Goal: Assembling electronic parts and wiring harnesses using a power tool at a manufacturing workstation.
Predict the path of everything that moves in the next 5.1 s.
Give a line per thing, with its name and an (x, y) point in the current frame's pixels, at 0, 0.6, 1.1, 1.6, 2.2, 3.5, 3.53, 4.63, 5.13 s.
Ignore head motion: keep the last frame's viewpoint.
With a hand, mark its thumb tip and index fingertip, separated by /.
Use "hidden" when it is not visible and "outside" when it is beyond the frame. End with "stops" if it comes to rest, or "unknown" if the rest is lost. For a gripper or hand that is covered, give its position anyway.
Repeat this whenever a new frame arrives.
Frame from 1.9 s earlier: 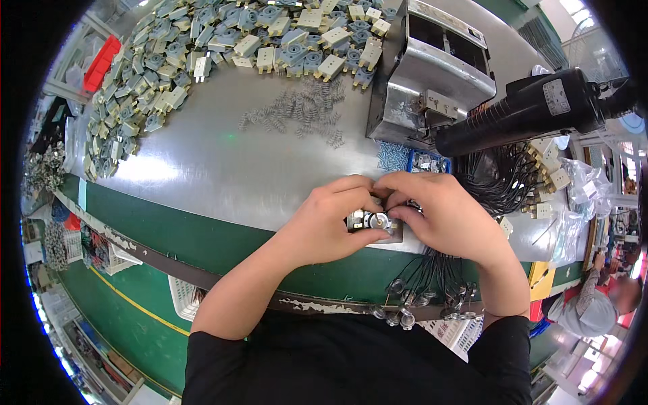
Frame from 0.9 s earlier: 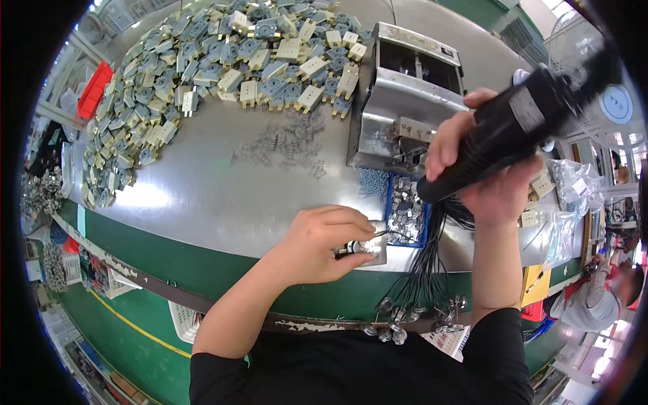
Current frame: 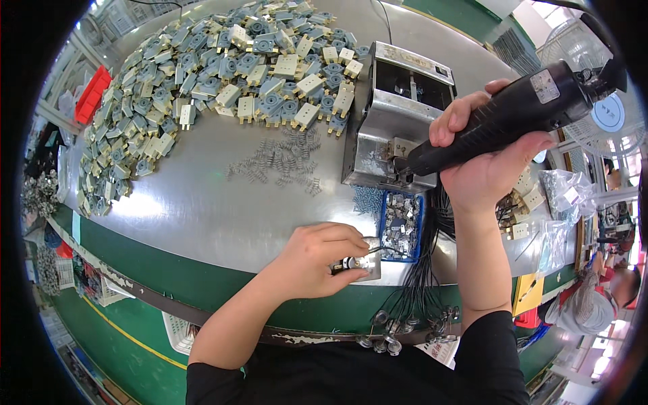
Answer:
black electric screwdriver: (498, 119) (480, 234) (466, 257) (449, 282) (472, 267) (502, 126) (503, 125) (441, 238) (428, 245)
right hand: (562, 146)/(479, 68) (548, 299)/(455, 142) (514, 339)/(445, 175) (468, 366)/(427, 255) (532, 344)/(475, 155) (572, 152)/(485, 66) (572, 154)/(483, 68) (530, 310)/(410, 128) (501, 323)/(394, 154)

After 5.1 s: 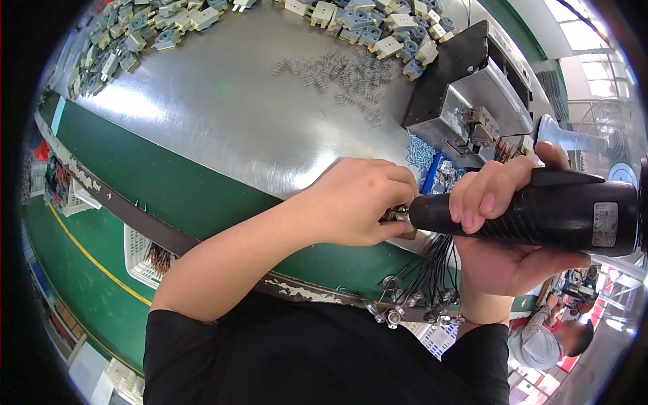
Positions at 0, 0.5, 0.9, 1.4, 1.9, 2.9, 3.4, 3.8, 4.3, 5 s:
black electric screwdriver: (529, 213) (521, 237) (522, 237) (542, 227) (526, 240) (541, 260) (520, 244) (520, 264) (565, 214) (563, 163)
left hand: (403, 228)/(403, 208) (401, 224)/(403, 208) (400, 225)/(405, 209) (404, 228)/(408, 210) (397, 227)/(407, 206) (402, 230)/(403, 208) (400, 228)/(410, 206) (401, 228)/(410, 205) (390, 229)/(402, 208) (383, 236)/(396, 211)
right hand: (591, 288)/(539, 119) (564, 329)/(533, 185) (576, 317)/(544, 138) (612, 285)/(576, 125) (580, 311)/(565, 160) (595, 323)/(591, 177) (574, 297)/(542, 167) (581, 308)/(555, 179) (611, 257)/(586, 154) (607, 234)/(585, 140)

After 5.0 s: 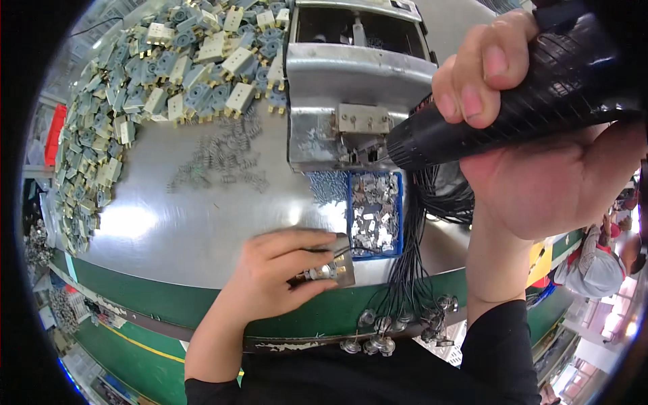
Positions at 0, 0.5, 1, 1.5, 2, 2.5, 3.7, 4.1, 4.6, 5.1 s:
black electric screwdriver: (516, 99) (500, 69) (502, 73) (456, 259) (435, 297) (432, 335) (489, 184) (443, 139) (459, 109) (459, 109)
slotted metal jig block: (336, 266) (336, 266) (336, 266) (336, 266) (336, 266) (336, 266) (336, 266) (332, 257) (315, 266) (315, 258)
switch block assembly with metal cap and wire: (320, 271) (323, 270) (328, 270) (326, 264) (327, 263) (331, 258) (323, 262) (333, 279) (316, 294) (539, 181)
left hand: (327, 285)/(323, 261) (329, 284)/(326, 260) (330, 285)/(328, 261) (330, 277)/(328, 257) (332, 274)/(330, 255) (335, 272)/(332, 252) (334, 273)/(336, 246) (346, 285)/(342, 277) (344, 301)/(323, 252) (315, 280)/(312, 241)

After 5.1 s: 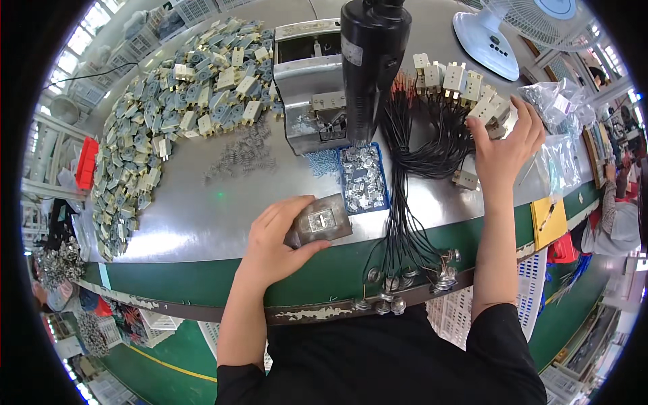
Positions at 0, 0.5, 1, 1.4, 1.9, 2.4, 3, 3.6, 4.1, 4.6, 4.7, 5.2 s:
switch block assembly with metal cap and wire: (498, 119) (481, 109) stops
round metal cap with black wire: hidden hidden hidden hidden (361, 302) (361, 302) (361, 303) (290, 279) (281, 252) (308, 231) (315, 231) (329, 232)
left hand: (322, 241)/(313, 201) (321, 239)/(309, 203) (310, 226)/(293, 201) (297, 217)/(283, 206) (303, 225)/(293, 218) (330, 286)/(329, 272) (350, 302)/(343, 283) (312, 283)/(300, 276) (292, 262)/(280, 246) (303, 234)/(314, 208) (314, 240)/(327, 213) (328, 251)/(336, 219)
right hand: (472, 112)/(511, 93) (384, 225)/(380, 218) (365, 232)/(364, 224) (354, 295)/(354, 288) (371, 263)/(368, 252) (475, 212)/(473, 211) (414, 212)/(412, 204) (381, 207)/(368, 186) (333, 242)/(317, 231) (340, 221)/(325, 211) (341, 223)/(327, 214) (341, 234)/(347, 219)

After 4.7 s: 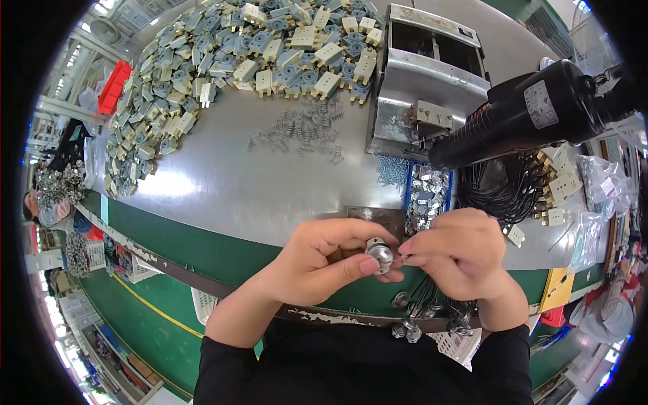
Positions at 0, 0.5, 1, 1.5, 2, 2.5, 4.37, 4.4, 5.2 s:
round metal cap with black wire: (379, 256) (400, 269) (406, 290) (383, 270) (372, 229) (366, 226) (472, 234) (470, 233) (486, 257)
grey and cream switch block with brass tabs: hidden hidden hidden hidden hidden hidden (249, 170) (258, 177) (376, 233)
left hand: (374, 265)/(393, 237) (390, 285)/(409, 255) (406, 300)/(412, 284) (365, 265)/(382, 257) (376, 228)/(375, 214) (371, 226)/(381, 238) (247, 180)/(228, 157) (254, 187)/(235, 162) (371, 245)/(374, 232)
right hand: (410, 258)/(402, 247) (415, 276)/(427, 263) (412, 292)/(426, 276) (418, 260)/(387, 251) (408, 253)/(383, 214) (403, 248)/(378, 217) (450, 217)/(456, 217) (447, 217)/(453, 217) (443, 224)/(442, 216)

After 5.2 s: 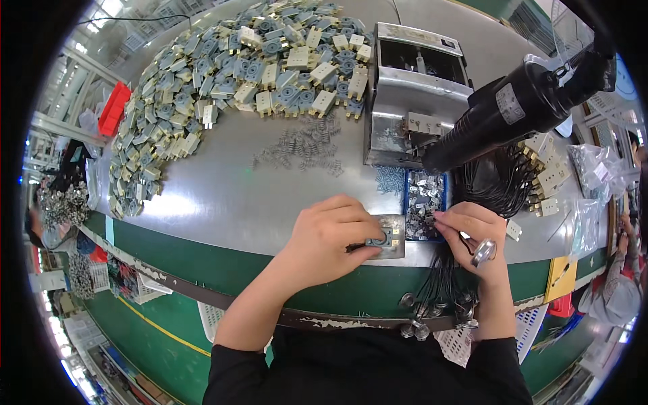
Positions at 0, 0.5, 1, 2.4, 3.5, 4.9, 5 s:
round metal cap with black wire: (484, 251) (485, 259) (449, 273) (433, 208) (374, 236) (383, 237) (383, 237)
left hand: (375, 250)/(377, 237) (349, 199)/(347, 188) (346, 199)/(347, 190) (378, 249)/(378, 234) (382, 250)/(381, 227) (388, 252)/(381, 232) (389, 252)/(382, 233)
right hand: (441, 225)/(439, 217) (440, 230)/(436, 224) (443, 277)/(437, 269) (460, 229)/(437, 223) (412, 236)/(411, 231) (408, 225)/(401, 218) (407, 227)/(401, 221)

